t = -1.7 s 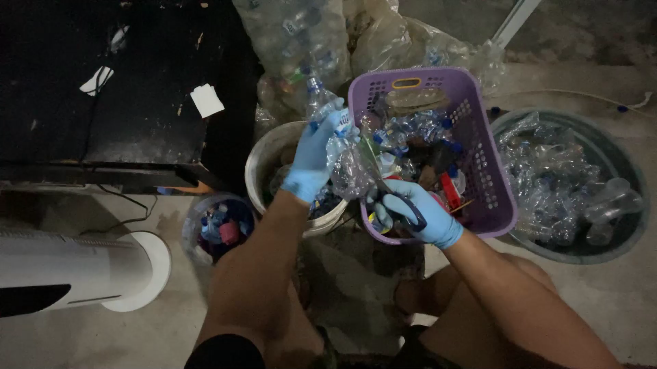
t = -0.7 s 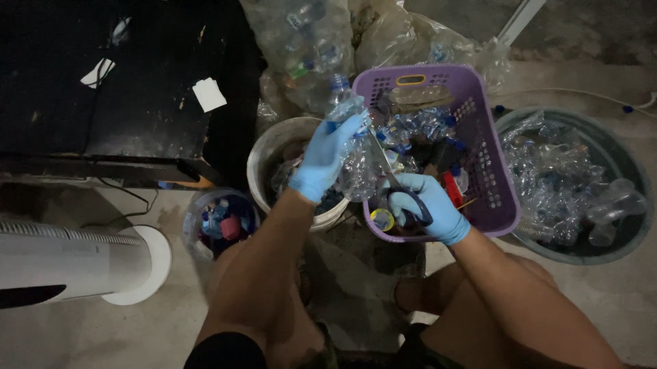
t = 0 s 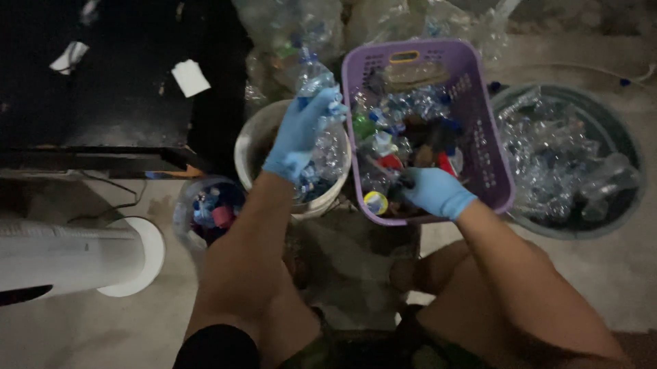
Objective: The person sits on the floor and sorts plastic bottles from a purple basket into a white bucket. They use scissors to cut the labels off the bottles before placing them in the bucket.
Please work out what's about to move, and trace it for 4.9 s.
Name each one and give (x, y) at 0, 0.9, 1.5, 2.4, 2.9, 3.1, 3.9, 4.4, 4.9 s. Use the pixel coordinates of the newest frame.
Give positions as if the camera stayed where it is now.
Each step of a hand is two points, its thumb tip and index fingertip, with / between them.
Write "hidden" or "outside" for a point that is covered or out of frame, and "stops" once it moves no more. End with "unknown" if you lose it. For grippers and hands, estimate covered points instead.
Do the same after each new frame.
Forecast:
black-handled scissors: (384, 173) (369, 209) (375, 211) stops
small clear plastic bottle: (323, 118) (327, 121) (376, 133) (384, 130) (381, 147) (381, 141) (397, 125) (397, 125) (383, 130)
blue and white bottle label: (328, 105) (332, 109) (372, 127) (364, 123) (368, 126) (365, 128) (364, 133) (293, 133) hidden
left hand: (335, 90)/(333, 87) (334, 99)/(338, 93) (385, 134)/(337, 85) (364, 129)/(358, 121) (371, 134)/(368, 116) (370, 134)/(364, 122) (368, 139)/(368, 129) (289, 135)/(292, 135) (314, 141)/(286, 117)
right hand: (399, 187)/(406, 184) (380, 202)/(394, 202) (366, 170)/(402, 110) (368, 181)/(418, 109) (402, 165)/(386, 133) (398, 154)/(401, 118) (381, 158)/(424, 94) (378, 156)/(418, 94) (383, 164)/(405, 105)

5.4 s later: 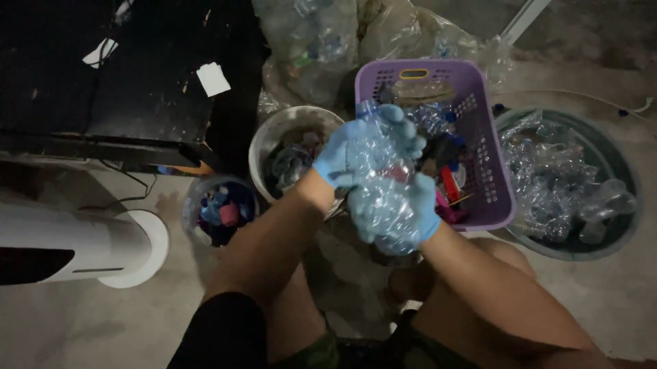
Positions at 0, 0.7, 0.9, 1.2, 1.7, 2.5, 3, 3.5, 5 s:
small clear plastic bottle: (382, 179) (374, 159) (375, 158) (380, 154) (378, 159) (366, 161) (381, 132) (512, 118) (571, 172)
left hand: (360, 122)/(402, 113) (390, 112)/(385, 113) (384, 105)/(378, 112) (403, 106)/(389, 108) (389, 110)/(396, 101) (372, 131)/(368, 129) (381, 88)/(372, 84) (383, 154)/(350, 130) (383, 164)/(367, 140)
right hand: (380, 169)/(355, 164) (347, 171)/(355, 157) (357, 171)/(371, 152) (370, 171)/(377, 152) (372, 168)/(374, 180) (366, 180)/(374, 173) (372, 158)/(384, 148) (494, 132)/(504, 132) (561, 170)/(583, 173)

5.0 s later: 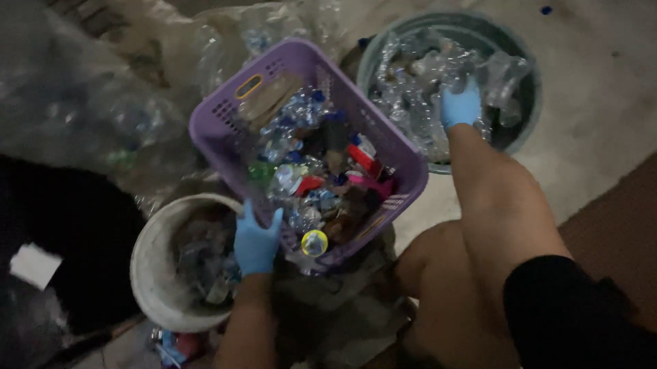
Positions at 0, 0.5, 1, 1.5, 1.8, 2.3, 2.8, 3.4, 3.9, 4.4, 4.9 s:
black-handled scissors: (306, 263) (306, 263) (306, 263) (306, 263) (306, 263) (306, 263) (306, 263) (306, 263) (306, 263) (309, 247) (305, 249)
tall clear bottle with light blue neck: (285, 178) (285, 178) (285, 178) (280, 170) (258, 156) (235, 256) (168, 245) (176, 259) (182, 249) (145, 257) (138, 257)
red, green and blue bottle label: (286, 179) (286, 179) (286, 179) (281, 170) (259, 151) (232, 256) (199, 253) (207, 277) (215, 273) (182, 277) (180, 275)
left hand: (279, 212)/(248, 199) (274, 216)/(260, 208) (275, 220)/(260, 208) (274, 216)/(260, 207) (242, 224)/(224, 212) (188, 233)/(238, 220) (120, 241)/(100, 229) (147, 248)/(129, 248) (175, 234)/(166, 217) (100, 258)/(129, 222) (89, 269)/(138, 220)
right hand: (445, 87)/(466, 75) (327, 133)/(324, 119) (304, 187)/(298, 157) (286, 189)/(297, 173) (249, 173)/(260, 152) (216, 282)/(190, 228) (203, 291)/(203, 224) (229, 293)/(209, 266) (217, 324)/(207, 240) (339, 266)/(325, 249) (307, 252)/(314, 242)

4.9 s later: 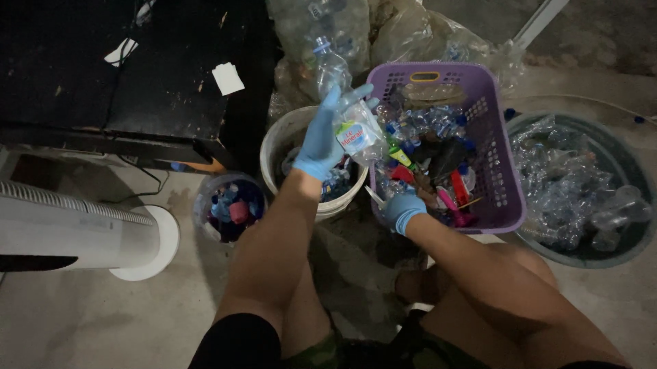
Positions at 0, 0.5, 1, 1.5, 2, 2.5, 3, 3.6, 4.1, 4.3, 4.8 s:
black-handled scissors: (383, 206) (406, 156) (383, 176) (376, 173) (377, 177) (395, 188) (383, 205) (393, 215) stops
tall clear bottle with light blue neck: (346, 105) (330, 98) (322, 98) (331, 98) (337, 97) (318, 97) (335, 111) (369, 126) (414, 109) (414, 109) (412, 113)
red, green and blue bottle label: (356, 134) (345, 127) (338, 125) (343, 130) (344, 133) (332, 126) (344, 133) (373, 152) (406, 135) (405, 135) (410, 131)
left hand: (335, 85)/(366, 84) (329, 80)/(328, 80) (321, 80)/(324, 74) (337, 84)/(337, 78) (357, 97)/(340, 67) (332, 84)/(325, 70) (349, 93)/(335, 71) (375, 106)/(382, 99) (410, 152)/(400, 139) (406, 151)/(403, 146) (391, 132)/(389, 132)
right hand: (385, 209)/(392, 207) (399, 169)/(398, 154) (391, 192)/(376, 186) (377, 191)/(367, 182) (373, 191)/(381, 200) (401, 200)/(398, 192) (398, 230)/(396, 219) (380, 182)/(391, 130) (398, 160)/(439, 104) (398, 158)/(438, 105) (395, 159)/(420, 118)

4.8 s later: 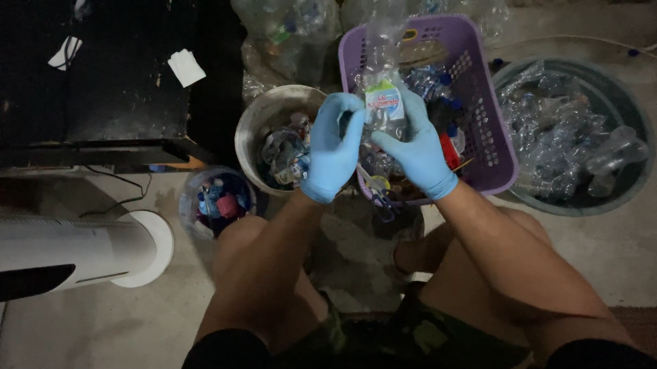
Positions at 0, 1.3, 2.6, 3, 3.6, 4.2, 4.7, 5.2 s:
tall clear bottle with light blue neck: (383, 82) (359, 77) (354, 74) (357, 75) (359, 75) (348, 97) (354, 104) (348, 95)
red, green and blue bottle label: (384, 103) (375, 98) (365, 97) (363, 94) (364, 96) (364, 112) (366, 113) (356, 122)
left hand: (361, 107)/(358, 108) (383, 116)/(373, 113) (377, 122)/(362, 113) (366, 115)/(360, 115) (371, 121)/(363, 114) (299, 113)/(290, 113) (302, 114)/(297, 110) (353, 104)/(337, 76)
right hand: (371, 136)/(392, 86) (367, 136)/(386, 91) (378, 132)/(378, 95) (373, 131)/(378, 94) (380, 129)/(382, 88) (363, 147)/(378, 106) (364, 147)/(380, 108) (356, 145)/(367, 113)

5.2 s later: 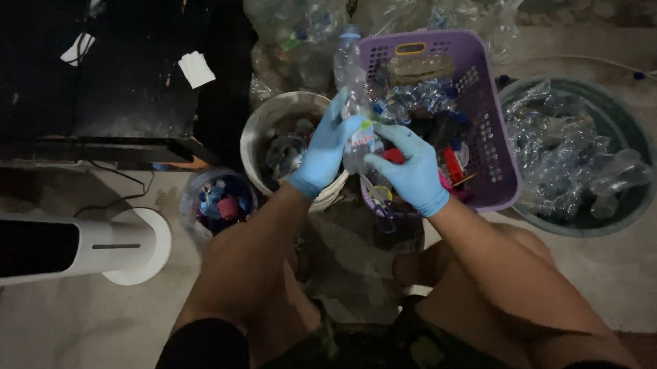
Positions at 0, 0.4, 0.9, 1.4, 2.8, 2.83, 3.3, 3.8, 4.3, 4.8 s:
tall clear bottle with light blue neck: (355, 108) (354, 114) (351, 126) (360, 133) (368, 96) (369, 98) (361, 102) (362, 99) (361, 106) (352, 113)
red, green and blue bottle label: (362, 134) (362, 140) (355, 144) (361, 152) (366, 122) (368, 123) (367, 127) (361, 126) (360, 147) (359, 150)
left hand: (360, 117)/(345, 88) (365, 114)/(349, 94) (356, 123)/(347, 111) (358, 129)/(368, 128) (367, 116)/(353, 90) (370, 120)/(358, 94) (388, 142)/(384, 131) (352, 126)/(350, 126) (349, 140)/(365, 110) (343, 147)/(343, 141)
right hand: (361, 157)/(374, 127) (369, 150)/(372, 134) (362, 156)/(365, 154) (397, 138)/(394, 141) (387, 148)/(377, 121) (389, 147)/(377, 122) (397, 142)/(383, 126) (365, 163)/(379, 120) (364, 174)/(379, 125) (374, 173)/(382, 129)

